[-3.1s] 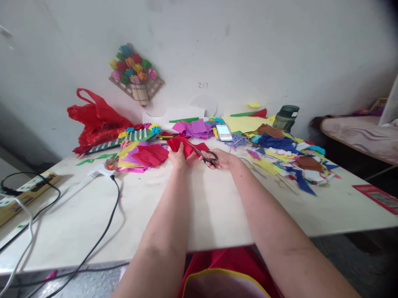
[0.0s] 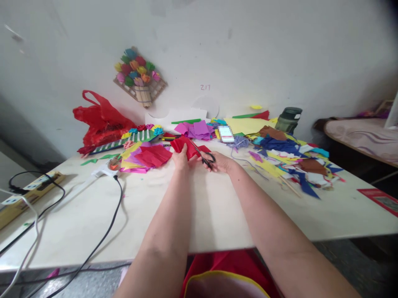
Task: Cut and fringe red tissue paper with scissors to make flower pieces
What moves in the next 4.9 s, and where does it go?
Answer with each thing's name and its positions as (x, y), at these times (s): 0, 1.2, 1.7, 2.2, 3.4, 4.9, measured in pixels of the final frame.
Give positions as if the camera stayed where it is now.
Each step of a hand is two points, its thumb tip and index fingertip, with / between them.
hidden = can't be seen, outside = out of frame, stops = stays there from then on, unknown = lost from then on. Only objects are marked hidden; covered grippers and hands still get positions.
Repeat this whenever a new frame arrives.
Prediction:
right hand: (200, 152)/(199, 161) (199, 150)/(200, 162) (198, 151)/(199, 161) (196, 152)/(198, 161) (194, 155)/(200, 153) (197, 150)/(198, 159)

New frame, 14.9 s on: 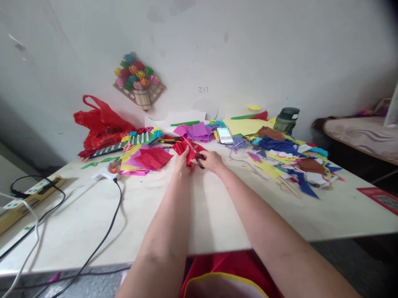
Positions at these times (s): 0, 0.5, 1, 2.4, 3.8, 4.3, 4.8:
black-handled scissors: (196, 155) (197, 154) (196, 154) (198, 152) (200, 151) (207, 150) (203, 159)
right hand: (194, 160)/(197, 159) (194, 159)/(197, 160) (194, 160)/(197, 160) (196, 157)/(198, 155) (197, 156)/(199, 152) (202, 150)/(203, 151) (201, 164)/(206, 161)

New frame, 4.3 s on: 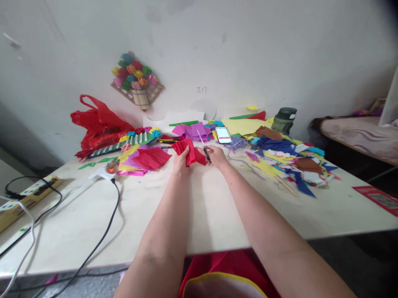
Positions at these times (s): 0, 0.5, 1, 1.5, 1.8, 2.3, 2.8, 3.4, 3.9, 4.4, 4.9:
black-handled scissors: (205, 150) (201, 159) (221, 160) (216, 158) (218, 161) (226, 163) stops
pleated red tissue paper: (185, 149) (183, 149) (182, 148) (187, 149) (189, 149) (193, 152) (196, 155) (198, 162) stops
small red tissue sheet: (200, 156) (200, 156) (217, 149) (213, 155) (227, 156) stops
red tissue square: (159, 155) (159, 155) (159, 155) (159, 155) (159, 155) (159, 155) (159, 155) (159, 155) (157, 155) (159, 145) (160, 145)
right hand: (201, 150)/(201, 151) (200, 164)/(204, 161) (217, 164)/(221, 159) (217, 159)/(219, 154) (214, 156)/(217, 156) (201, 152)/(204, 157) (205, 154)/(204, 157) (169, 167)/(163, 160) (160, 152)/(160, 157) (163, 146)/(161, 151) (164, 145)/(162, 150)

